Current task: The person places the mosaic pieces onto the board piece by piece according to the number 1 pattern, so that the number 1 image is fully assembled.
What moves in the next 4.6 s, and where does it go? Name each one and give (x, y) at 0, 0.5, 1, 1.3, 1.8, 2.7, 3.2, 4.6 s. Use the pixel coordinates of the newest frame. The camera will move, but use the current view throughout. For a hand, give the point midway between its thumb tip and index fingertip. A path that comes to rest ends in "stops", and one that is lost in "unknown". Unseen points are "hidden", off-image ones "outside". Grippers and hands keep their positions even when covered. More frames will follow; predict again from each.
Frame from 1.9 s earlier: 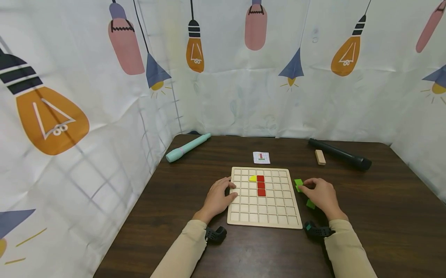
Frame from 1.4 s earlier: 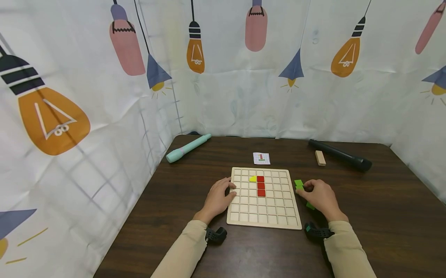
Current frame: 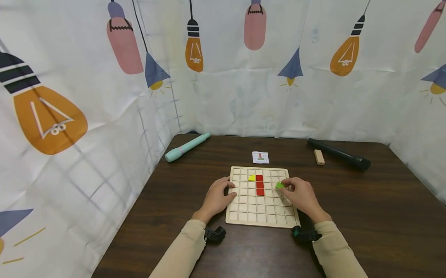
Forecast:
green square mosaic tile: (280, 186) (267, 189) (259, 192) (256, 194) (253, 197) stops
right hand: (275, 189) (261, 193) (253, 195) (250, 197) (247, 200) (246, 202) (246, 202) (294, 179)

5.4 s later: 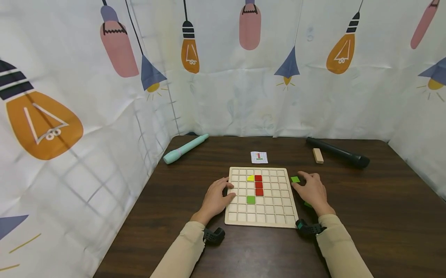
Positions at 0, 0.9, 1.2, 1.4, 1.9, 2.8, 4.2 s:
green square mosaic tile: (295, 180) (296, 181) (295, 181) (295, 181) (297, 180) (279, 183) (264, 197)
right hand: (291, 179) (293, 181) (292, 183) (293, 183) (295, 181) (275, 185) (258, 199)

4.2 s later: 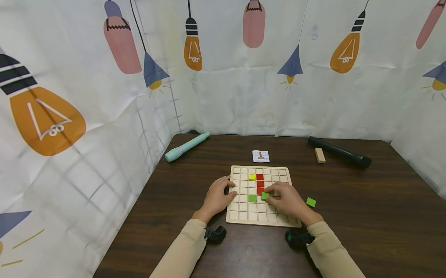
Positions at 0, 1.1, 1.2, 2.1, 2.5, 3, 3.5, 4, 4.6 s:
right hand: (260, 198) (256, 201) (256, 201) (259, 197) (273, 190) (291, 189) (305, 195) (306, 203) (305, 201)

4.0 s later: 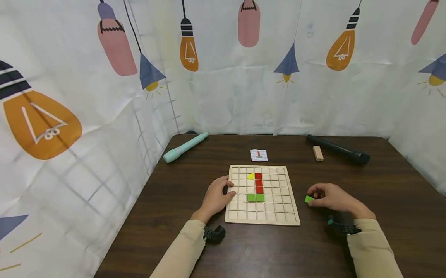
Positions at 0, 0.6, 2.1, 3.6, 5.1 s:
green square mosaic tile: (309, 199) (307, 196) (283, 192) (269, 198) (269, 198)
right hand: (304, 201) (303, 199) (276, 195) (263, 201) (264, 198)

